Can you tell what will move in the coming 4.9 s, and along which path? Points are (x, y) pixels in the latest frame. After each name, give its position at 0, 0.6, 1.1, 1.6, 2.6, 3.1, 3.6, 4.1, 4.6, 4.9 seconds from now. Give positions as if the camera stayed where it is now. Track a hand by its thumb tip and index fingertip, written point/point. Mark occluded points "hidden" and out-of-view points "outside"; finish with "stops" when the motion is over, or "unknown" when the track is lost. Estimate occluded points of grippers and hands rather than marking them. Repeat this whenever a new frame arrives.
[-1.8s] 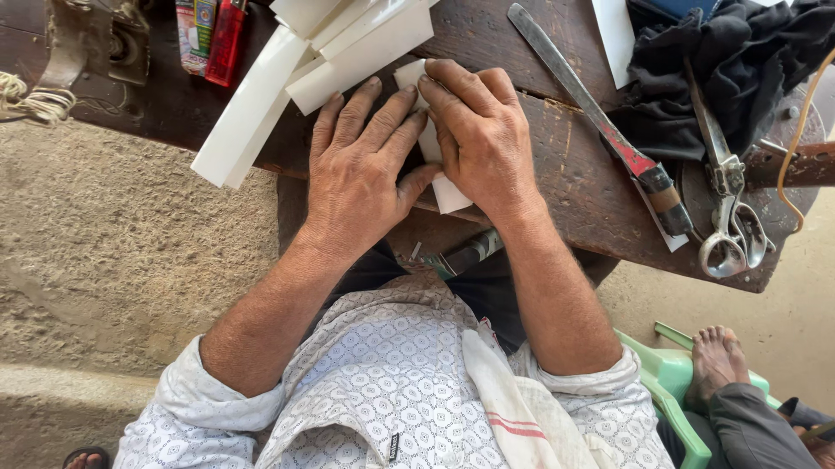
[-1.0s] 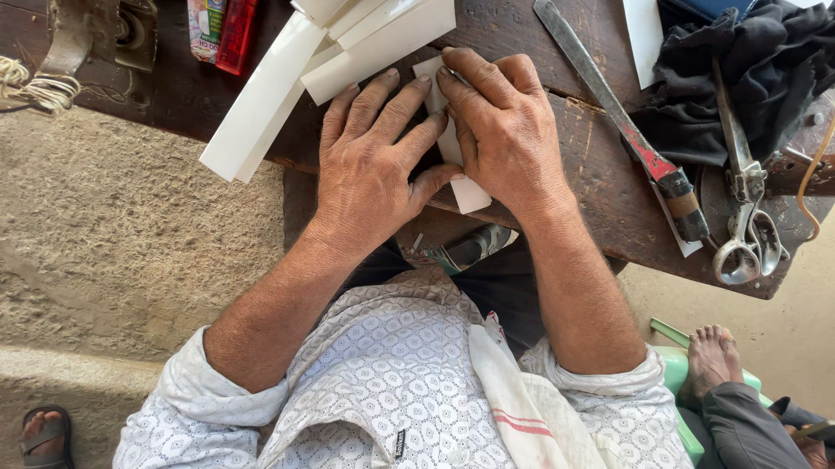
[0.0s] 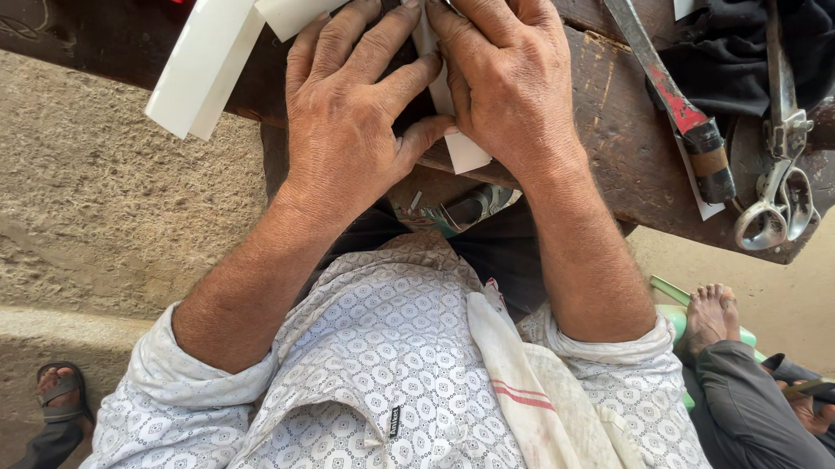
long blade knife with taped handle: (660, 79) (660, 79) (660, 79) (687, 110) (623, 162) (615, 174) (608, 107) (597, 14) (618, 13) (609, 61)
white folded plastic strip: (444, 89) (445, 90) (452, 89) (444, 73) (447, 72) (445, 70) (440, 61) (443, 62) (444, 69) (424, 40)
left hand: (447, 132)/(427, 72) (441, 134)/(421, 78) (443, 130)/(422, 75) (454, 126)/(451, 93) (480, 166)/(451, 76) (467, 163)/(452, 70) (464, 160)/(433, 72) (465, 158)/(427, 72) (460, 157)/(431, 74) (431, 135)/outside
right hand: (460, 50)/(443, 7) (451, 48)/(440, 25) (473, 170)/(473, 155) (573, 31)/outside (486, 104)/(491, 81) (501, 138)/(492, 126) (489, 94)/(489, 91) outside outside (492, 37)/(467, 20)

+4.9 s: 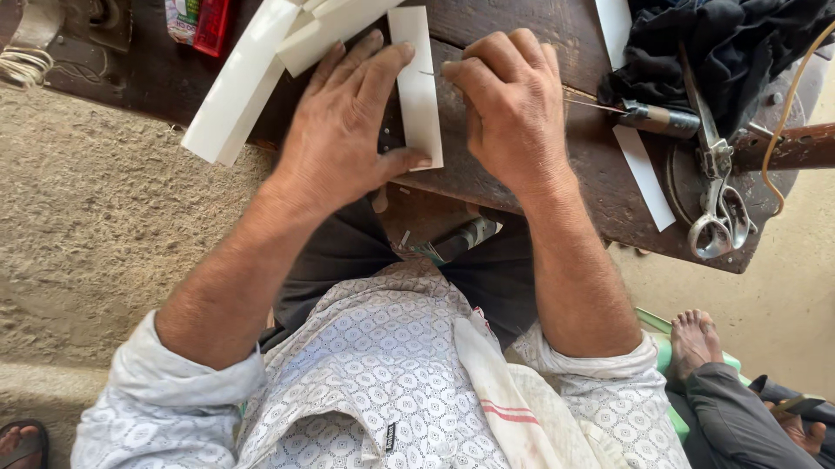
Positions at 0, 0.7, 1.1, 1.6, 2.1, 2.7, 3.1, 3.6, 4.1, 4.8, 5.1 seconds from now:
long blade knife with taped handle: (565, 99) (568, 157) (603, 128) (593, 99) (572, 183) (625, 134) (627, 124) stops
white folded plastic strip: (417, 89) (416, 98) (423, 118) (430, 138) (415, 80) (487, 82) (479, 89) stops
left hand: (425, 165)/(413, 51) (411, 132)/(419, 94) (428, 164)/(427, 122) (454, 236)/(437, 148) (406, 164)/(397, 134) (469, 179)/(477, 124) (410, 213)/(416, 186) outside outside outside/(617, 456) outside
right hand: (473, 85)/(453, 72) (457, 186)/(445, 181) (486, 91)/(488, 93) (520, 58)/(530, 31) (548, 185)/(540, 170) (587, 116)/(606, 85) (571, 106)/(591, 91) (540, 126)/(551, 124) (535, 133)/(546, 128) (537, 123)/(549, 121) (570, 110)/(582, 107)

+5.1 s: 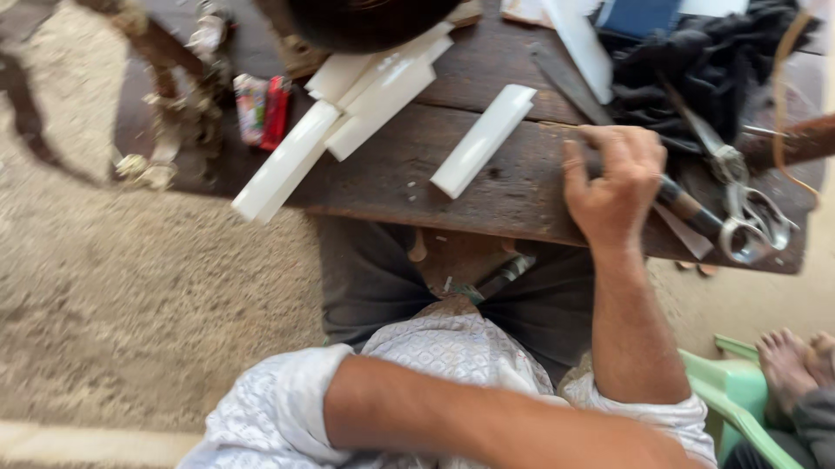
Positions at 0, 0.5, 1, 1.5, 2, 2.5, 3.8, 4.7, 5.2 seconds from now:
long blade knife with taped handle: (626, 156) (635, 159) (625, 157) (607, 218) (588, 276) (581, 282) (614, 267) (602, 275) (602, 274)
white folded plastic strip: (483, 141) (483, 141) (499, 173) (485, 195) (495, 204) (483, 217) (501, 202) stops
white plastic strip piece: hidden hidden hidden hidden hidden hidden hidden (515, 196) (527, 172)
left hand: outside (481, 183)/(458, 121) (506, 173)/(525, 153) (489, 210)/(513, 188) (515, 222)/(525, 196) (508, 232)/(527, 223) (529, 195)/(516, 184) (523, 201)/(533, 198) (524, 220)/(565, 209)
right hand: (572, 145)/(583, 140) (609, 135)/(622, 117) (655, 221)/(687, 200) (633, 296)/(653, 275) (631, 319)/(638, 316) (637, 329)/(659, 329) (661, 323)/(657, 336) (658, 314)/(685, 320) (662, 316)/(691, 320)

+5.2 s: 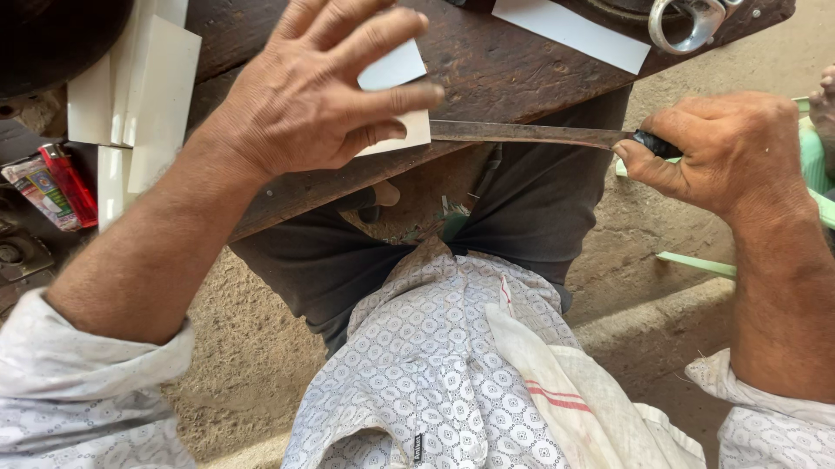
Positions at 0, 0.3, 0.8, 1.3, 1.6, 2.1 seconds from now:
long blade knife with taped handle: (548, 134) (540, 138) (489, 150) (347, 186) (331, 347) (417, 275)
left hand: (401, 136)/(433, 100) (400, 153)/(421, 130) (391, 143)/(413, 124) (400, 145)/(418, 121) (400, 136)/(425, 118) (381, 164)/(385, 68)
right hand: (620, 157)/(663, 140) (614, 166)/(656, 141) (549, 179)/(590, 170) (385, 212)/(429, 202) (356, 335)/(380, 304) (473, 269)/(491, 256)

